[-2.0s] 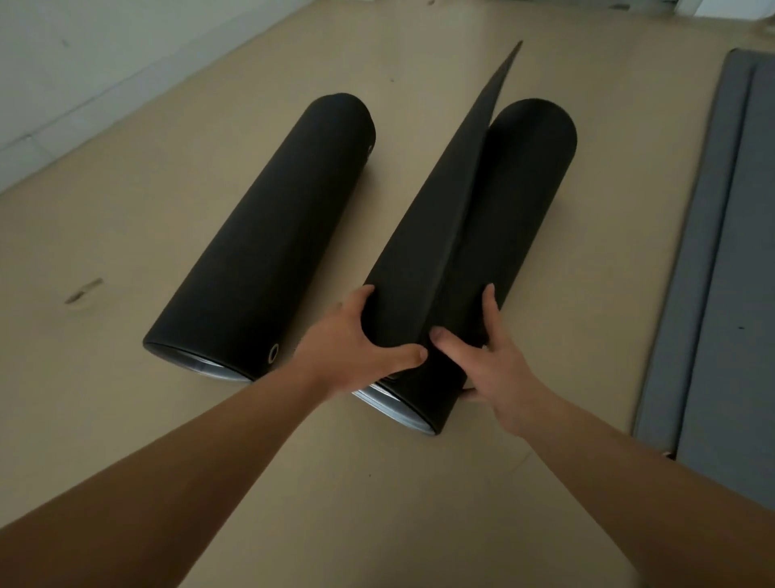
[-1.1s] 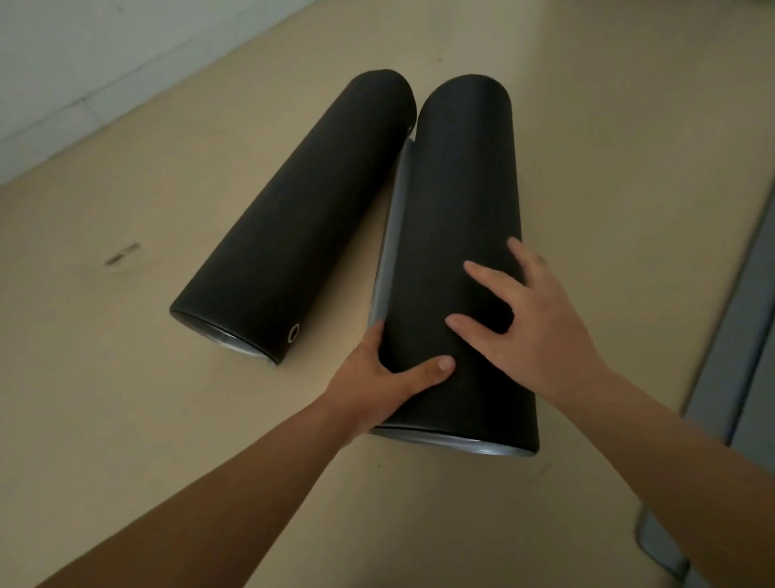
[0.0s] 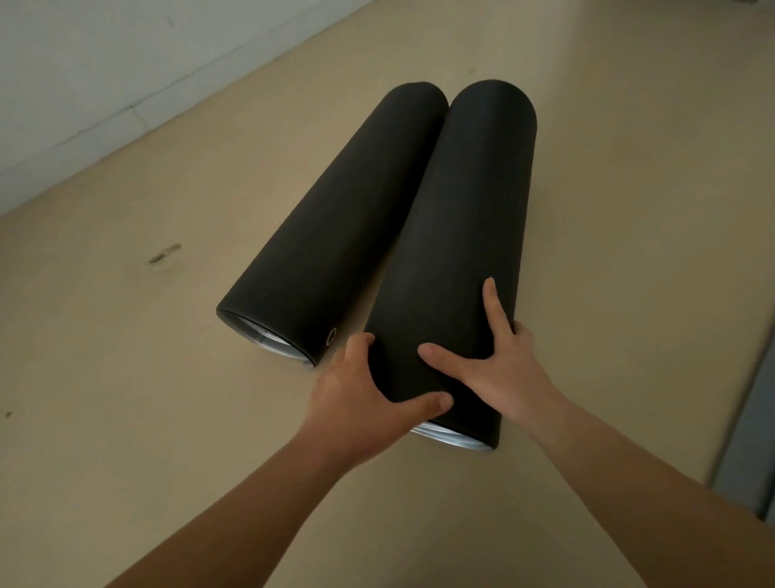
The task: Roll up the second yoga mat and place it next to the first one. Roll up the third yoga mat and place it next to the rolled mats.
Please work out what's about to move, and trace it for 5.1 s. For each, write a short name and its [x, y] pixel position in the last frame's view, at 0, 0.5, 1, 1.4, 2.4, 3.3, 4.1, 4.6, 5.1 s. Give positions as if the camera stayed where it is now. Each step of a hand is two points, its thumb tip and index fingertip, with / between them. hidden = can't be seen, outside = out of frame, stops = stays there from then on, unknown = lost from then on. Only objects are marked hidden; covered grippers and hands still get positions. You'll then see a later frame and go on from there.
black and blue-grey yoga mat: [460, 249] [443, 242] [440, 242] [442, 242] [644, 279] stops
left hand: [450, 396]/[377, 328] [383, 368]/[352, 320] [400, 384]/[352, 334] [390, 365]/[354, 317] outside outside outside outside outside
right hand: [421, 353]/[488, 274] [408, 349]/[429, 284] [400, 347]/[412, 301] [433, 339]/[437, 289] outside outside outside outside outside

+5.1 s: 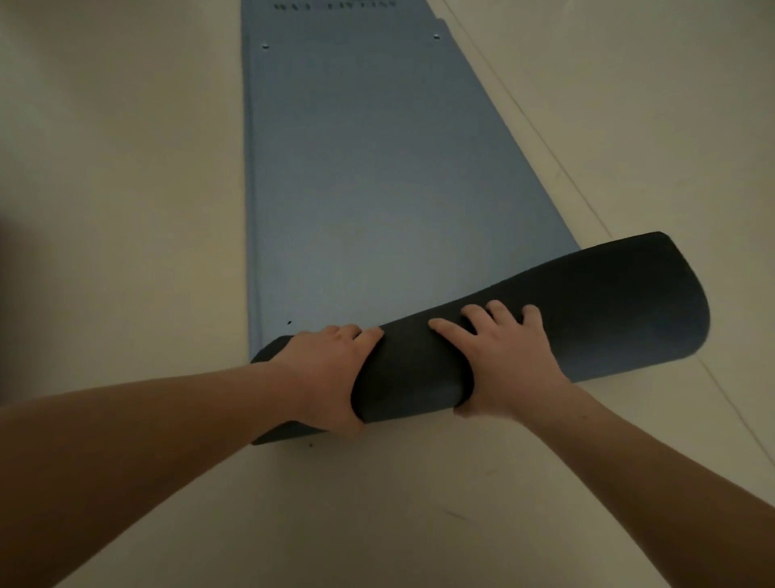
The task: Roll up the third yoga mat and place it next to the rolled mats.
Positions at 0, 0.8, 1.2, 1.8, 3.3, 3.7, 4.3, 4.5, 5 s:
black and blue-grey yoga mat: [424, 285] [423, 327] [417, 312] [430, 311] [376, 302] [368, 273] [382, 253] [382, 257] [410, 283]
left hand: [368, 426]/[383, 329] [342, 364]/[348, 306] [349, 418]/[349, 309] [349, 401]/[373, 303] [297, 405]/[301, 296] [279, 341]/[279, 265] [266, 370]/[265, 270] [282, 375]/[282, 304] [311, 360]/[309, 308]
right hand: [445, 410]/[430, 311] [418, 354]/[417, 287] [408, 386]/[415, 293] [435, 396]/[428, 295] [386, 302]/[369, 242] [362, 359]/[347, 243] [349, 303]/[329, 229] [366, 345]/[346, 240] [385, 367]/[349, 273]

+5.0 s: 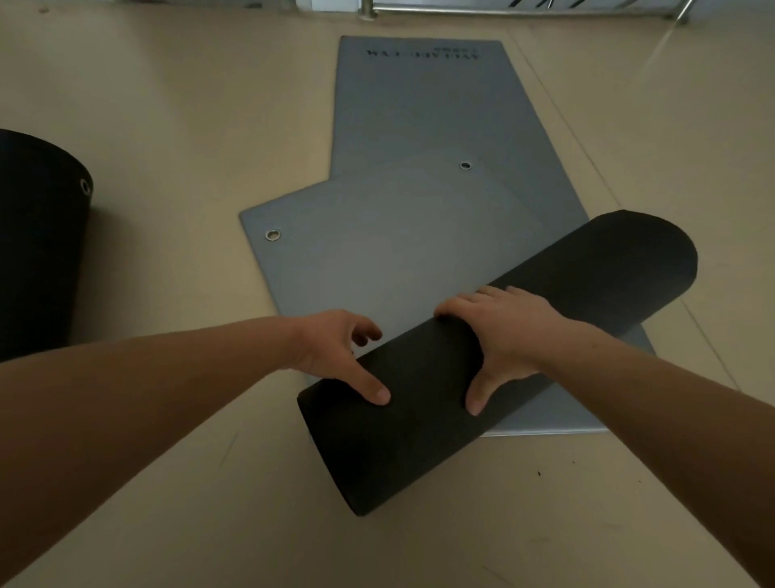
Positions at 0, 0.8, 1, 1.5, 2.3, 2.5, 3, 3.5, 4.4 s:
black and blue-grey yoga mat: [496, 333] [450, 282] [459, 289] [452, 290] [410, 268] [422, 275] [380, 262] [371, 259] [339, 247]
left hand: [391, 392]/[385, 338] [349, 391]/[335, 308] [382, 415]/[366, 344] [354, 376]/[341, 332] [358, 386]/[327, 340] [387, 407]/[361, 375] [311, 381]/[299, 345] [355, 375]/[324, 333] [322, 353]/[274, 322]
right hand: [462, 412]/[431, 313] [392, 367]/[391, 281] [419, 380]/[405, 283] [384, 319]/[413, 279] [386, 291]/[404, 249] [408, 302]/[418, 263] [334, 307]/[334, 274] [363, 289]/[382, 252] [342, 301]/[382, 260]

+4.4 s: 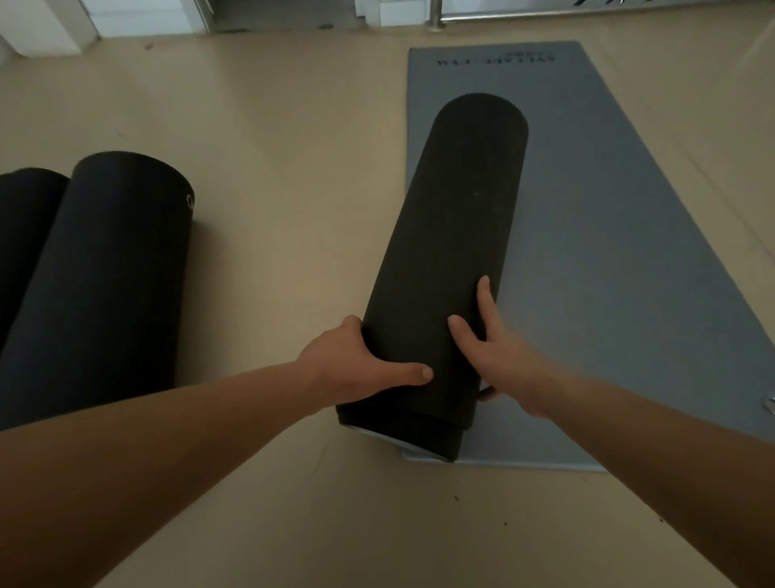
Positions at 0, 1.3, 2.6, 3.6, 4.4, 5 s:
black and blue-grey yoga mat: [446, 261] [251, 280] [276, 265] [233, 282] [210, 292] [229, 278]
left hand: [434, 372]/[373, 335] [268, 357]/[225, 330] [286, 357]/[233, 318] [261, 355]/[217, 338] [251, 381]/[204, 323] [243, 386]/[216, 339]
right hand: [447, 316]/[486, 274] [280, 328]/[274, 291] [302, 325]/[320, 283] [263, 319]/[292, 273] [240, 346]/[269, 296] [260, 357]/[259, 309]

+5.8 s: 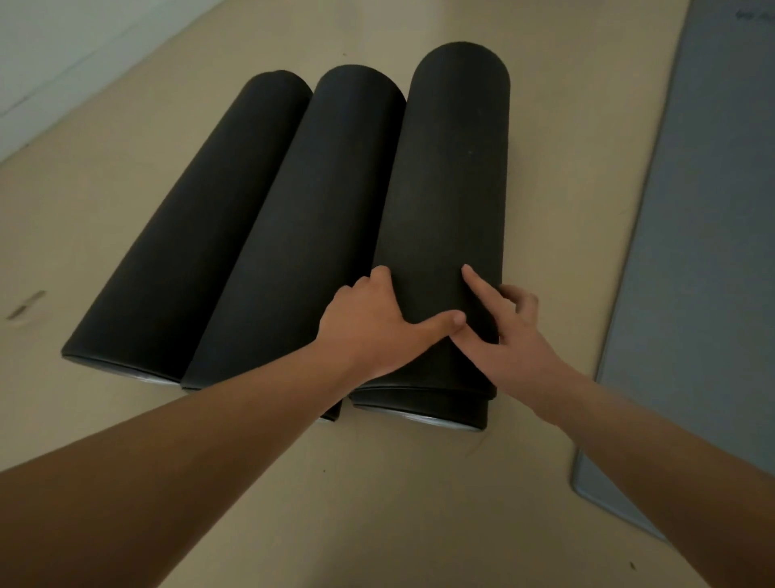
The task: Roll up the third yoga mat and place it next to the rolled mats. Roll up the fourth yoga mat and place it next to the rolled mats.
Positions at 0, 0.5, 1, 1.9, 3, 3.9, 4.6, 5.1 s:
black and blue-grey yoga mat: [444, 224] [447, 232] [445, 230] [439, 230] [522, 237] [439, 236] [454, 238] [460, 241]
left hand: [462, 312]/[395, 278] [430, 295]/[402, 293] [435, 312]/[408, 284] [498, 308]/[495, 291] [647, 401]/[628, 368] [485, 328]/[435, 244] [463, 327]/[415, 268] [479, 318]/[454, 233]
right hand: [451, 318]/[464, 268] [440, 332]/[440, 276] [420, 355]/[434, 292] [512, 344]/[510, 323] [742, 483]/[720, 480] [476, 348]/[515, 324] [465, 349]/[523, 295] [496, 340]/[539, 299]

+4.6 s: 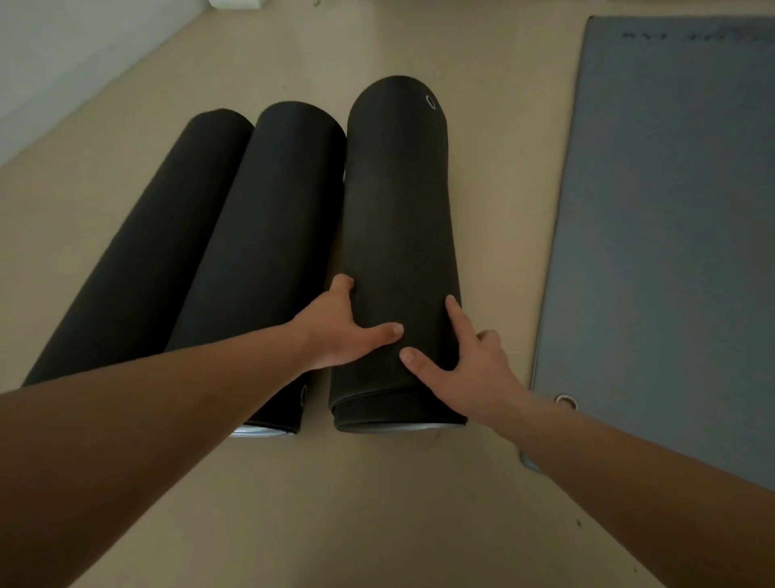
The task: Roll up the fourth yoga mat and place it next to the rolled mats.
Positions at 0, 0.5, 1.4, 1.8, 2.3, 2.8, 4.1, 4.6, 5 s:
black and blue-grey yoga mat: [397, 249] [402, 252] [409, 229] stops
black and blue-grey yoga mat: [672, 224] [672, 224] [672, 224] [672, 224] outside outside outside outside outside
left hand: [401, 328]/[358, 280] [414, 318]/[385, 245] [626, 472]/[614, 420] [709, 549]/[712, 474] [738, 504]/[730, 486] outside [665, 528]/[764, 430] outside [741, 552]/[737, 444]
right hand: [403, 347]/[453, 293] [426, 335]/[467, 296] [664, 452]/[658, 444] outside outside outside outside outside outside

